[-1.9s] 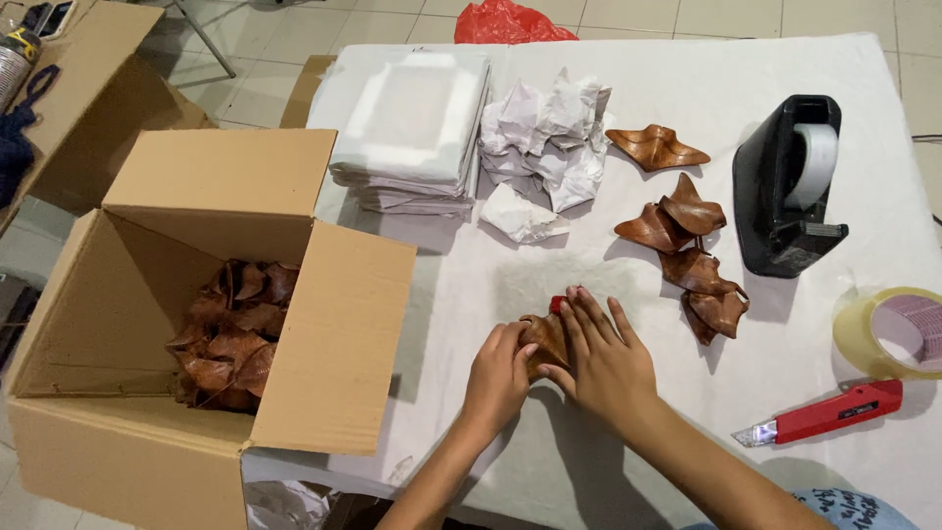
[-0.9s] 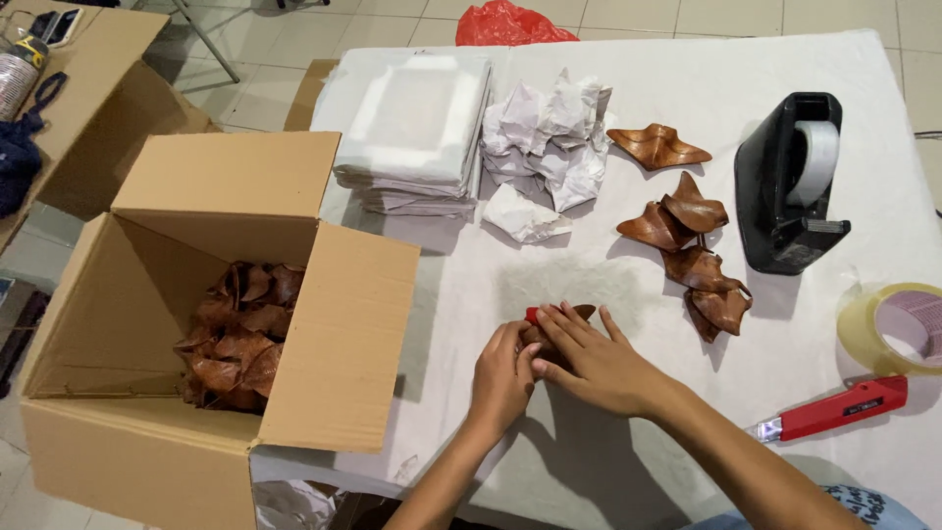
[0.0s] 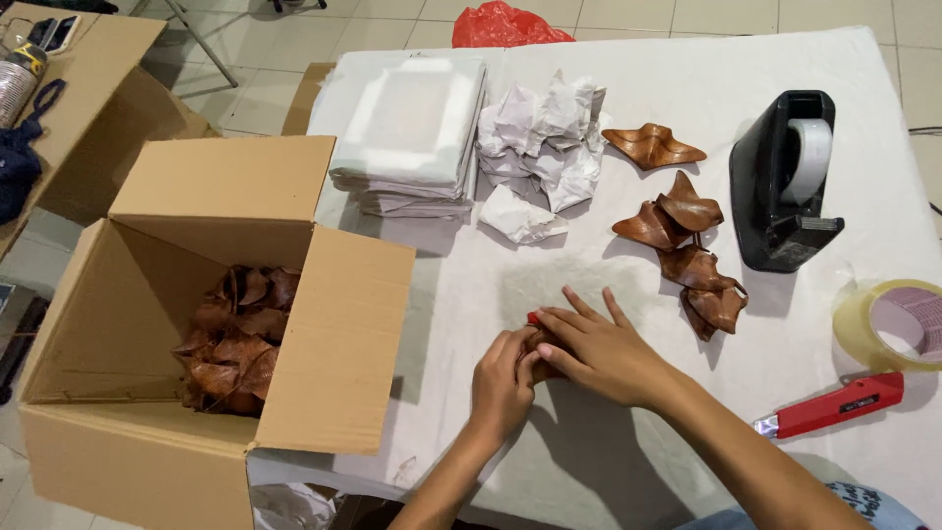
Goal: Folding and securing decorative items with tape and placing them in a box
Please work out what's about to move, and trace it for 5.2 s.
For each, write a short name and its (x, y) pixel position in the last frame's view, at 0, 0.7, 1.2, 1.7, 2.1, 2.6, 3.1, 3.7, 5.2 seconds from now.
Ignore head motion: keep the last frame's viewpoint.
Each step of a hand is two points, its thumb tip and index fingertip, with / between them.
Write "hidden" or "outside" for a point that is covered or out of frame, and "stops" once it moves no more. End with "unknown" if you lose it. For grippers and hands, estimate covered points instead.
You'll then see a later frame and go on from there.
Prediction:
brown wooden stingray figurine: (540, 350) (543, 368) (550, 337) (551, 335) (543, 344) (547, 336) (541, 342) (564, 359) (529, 362)
small red cloth: (534, 318) (549, 336) (559, 347) (565, 346) (555, 321) (565, 353) (548, 311) hidden (575, 347)
left hand: (532, 351)/(537, 332) (532, 355)/(544, 333) (531, 350)/(536, 331) (532, 350)/(538, 334) (533, 349)/(537, 334) (528, 348)/(531, 330) (528, 348)/(530, 332) (535, 360)/(548, 342) (517, 328)/(522, 319)
right hand: (541, 348)/(532, 313) (540, 346)/(528, 319) (546, 441)/(555, 354) (542, 424)/(555, 354) (539, 401)/(555, 329) (544, 429)/(555, 355) (540, 379)/(549, 314) (580, 356)/(592, 358) (546, 348)/(552, 363)

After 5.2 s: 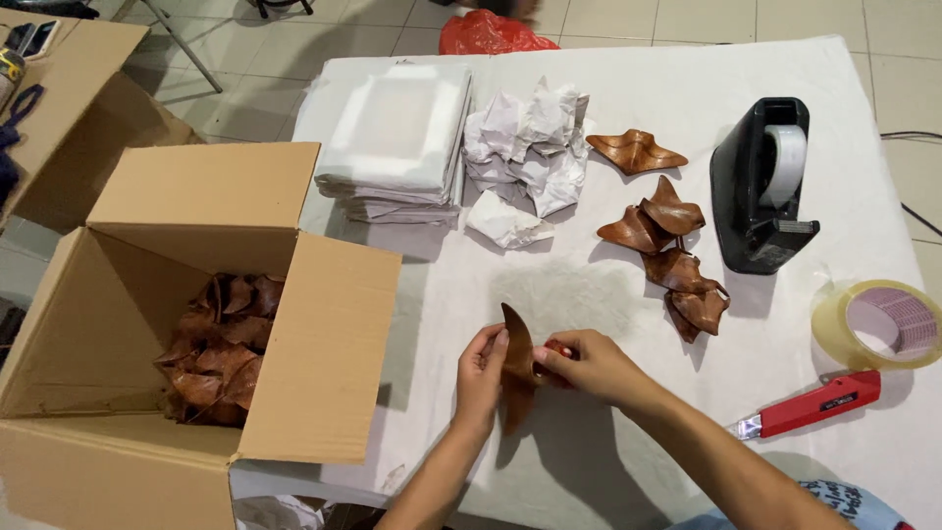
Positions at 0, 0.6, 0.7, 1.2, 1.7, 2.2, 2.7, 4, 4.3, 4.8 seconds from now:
brown wooden stingray figurine: (518, 368) (517, 357) (520, 360) (512, 368) (528, 368) (538, 376) (539, 381) (536, 373) (522, 383) (547, 396)
small red cloth: (564, 352) (546, 327) (564, 316) (501, 349) (528, 309) (559, 307) hidden (587, 316) (570, 329) (541, 350)
left hand: (506, 334)/(511, 325) (506, 332)/(538, 315) (508, 330)/(544, 314) (472, 332)/(528, 303) (493, 333)/(545, 320) (516, 339)/(549, 311) (516, 347)/(562, 319) (506, 339)/(570, 334) (502, 334)/(555, 316) (528, 370)/(576, 348)
right hand: (535, 353)/(542, 368) (547, 323)/(538, 338) (551, 322)/(550, 322) (511, 377)/(496, 332) (543, 326)/(533, 298) (558, 305)/(572, 321) (548, 325)/(538, 353) (578, 326)/(578, 319) (528, 377)/(516, 327) (557, 363)/(526, 339)

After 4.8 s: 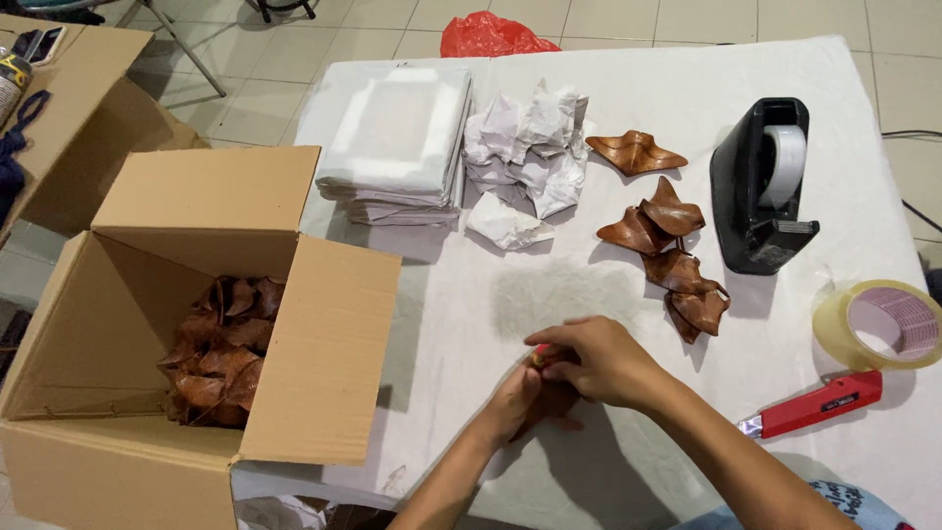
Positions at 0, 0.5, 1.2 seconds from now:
small red cloth: (543, 352) (551, 361) (599, 352)
left hand: (530, 372)/(578, 349) (534, 371)/(533, 315) (519, 353)/(580, 338)
right hand: (559, 364)/(527, 340) (553, 370)/(538, 358) (578, 343)/(572, 334)

